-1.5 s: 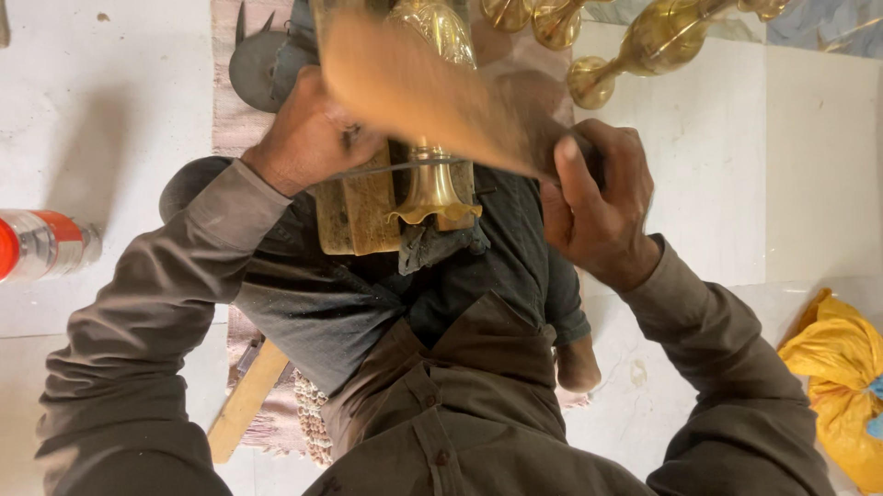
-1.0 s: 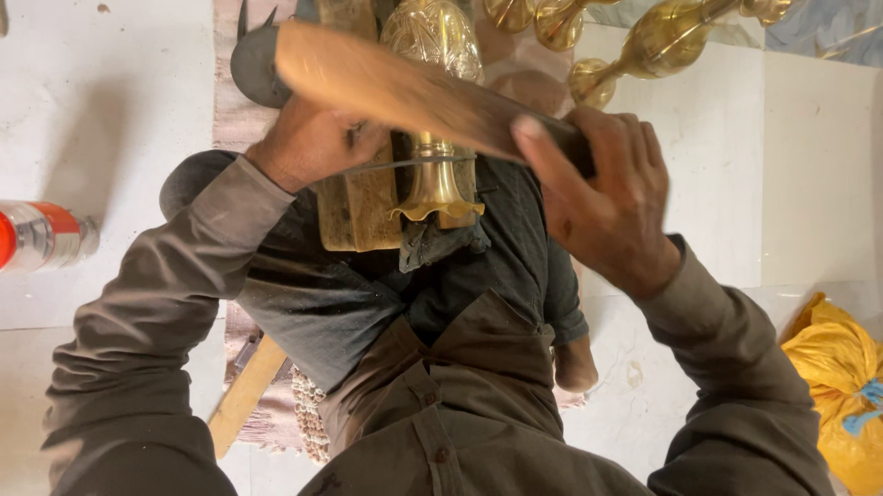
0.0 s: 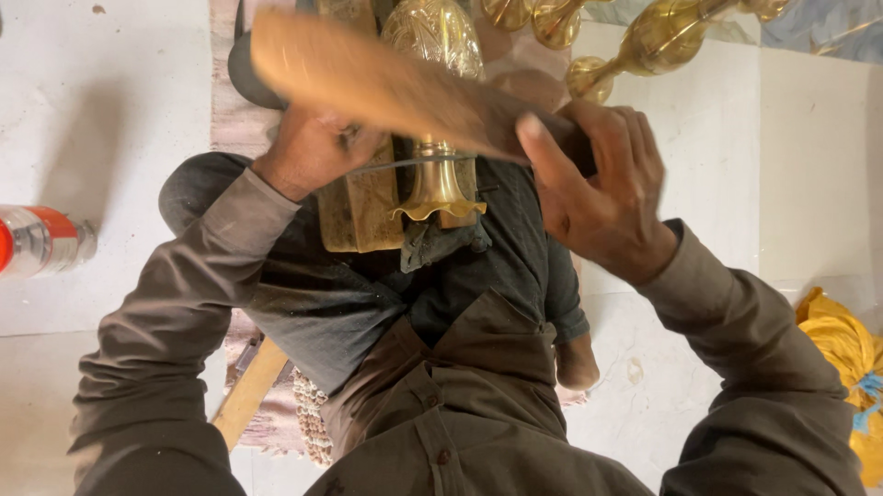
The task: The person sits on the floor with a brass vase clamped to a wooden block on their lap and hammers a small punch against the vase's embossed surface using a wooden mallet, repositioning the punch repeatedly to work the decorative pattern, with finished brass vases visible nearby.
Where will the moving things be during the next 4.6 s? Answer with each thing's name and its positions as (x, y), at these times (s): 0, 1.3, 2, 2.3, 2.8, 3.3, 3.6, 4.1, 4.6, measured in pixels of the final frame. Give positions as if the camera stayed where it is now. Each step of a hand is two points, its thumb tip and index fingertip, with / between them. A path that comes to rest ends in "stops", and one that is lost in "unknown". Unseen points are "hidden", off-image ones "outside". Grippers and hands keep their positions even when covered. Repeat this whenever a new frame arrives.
wooden mallet stick: (421, 99) (401, 96) (372, 121) (359, 123) (391, 106) (386, 111) (413, 87) (529, 119) (550, 106)
small wood-handled punch: hidden hidden hidden hidden hidden hidden (350, 124) (474, 93) (478, 109)
left hand: (411, 110)/(422, 79) (398, 107)/(414, 87) (416, 109)/(425, 97) (401, 111)/(410, 88) (407, 101)/(428, 85) (390, 170)/(470, 169) (391, 93)/(389, 82) (457, 108)/(489, 80) (438, 98)/(490, 98)
right hand: (555, 143)/(535, 133) (529, 138)/(494, 118) (510, 137)/(458, 142) (519, 139)/(462, 138) (508, 124)/(451, 110) (491, 132)/(430, 104) (539, 136)/(507, 103) (520, 184)/(560, 126) (532, 183)/(576, 130)

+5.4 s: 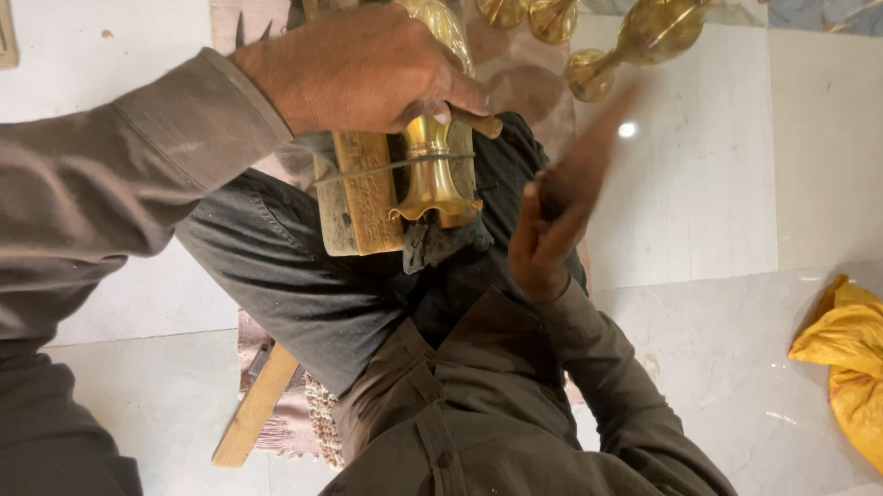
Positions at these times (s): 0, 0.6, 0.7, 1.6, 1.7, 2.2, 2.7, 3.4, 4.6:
wooden mallet stick: (586, 154) (517, 103) (517, 106) (504, 126) (539, 121) (520, 110) (556, 154) (488, 138) (525, 110)
small wood-handled punch: (472, 120) (468, 112) (469, 113) (460, 113) (459, 113) (398, 131) (341, 149) (384, 153) (307, 114)
embossed brass vase: (439, 30) (439, 30) (439, 30) (439, 30) (439, 30) (439, 30) (416, 50) (418, 49) (425, 42)
left hand: (439, 101)/(484, 103) (443, 111)/(485, 102) (440, 113)/(488, 106) (422, 103)/(472, 106) (421, 107)/(468, 108) (437, 85)/(458, 68) (354, 142)/(332, 122) (396, 148)/(379, 127) (319, 123)/(302, 94)
right hand: (539, 164)/(597, 127) (513, 176)/(540, 111) (520, 174)/(553, 110) (516, 176)/(543, 132) (529, 175)/(578, 127) (531, 173)/(563, 108) (490, 198)/(487, 184) (441, 215)/(438, 175) (514, 176)/(543, 129)

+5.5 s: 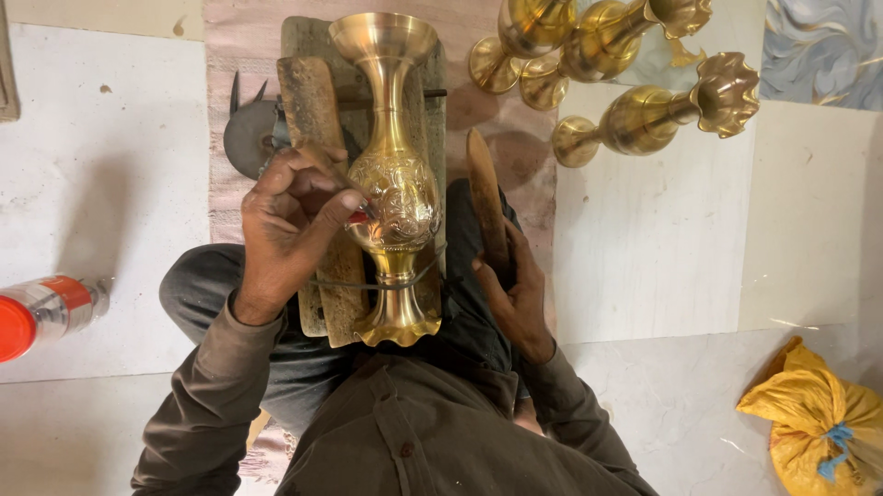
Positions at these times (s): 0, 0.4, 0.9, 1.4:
wooden mallet stick: (488, 204) (471, 221) (478, 223) (512, 182)
small wood-handled punch: (335, 180) (381, 194) (418, 202) (426, 206)
left hand: (356, 199)/(338, 175) (398, 216)/(400, 199) (421, 223)/(448, 194) (419, 225)/(450, 187)
right hand: (478, 264)/(497, 218) (478, 280)/(497, 232) (498, 266)/(508, 218) (533, 245)/(557, 197)

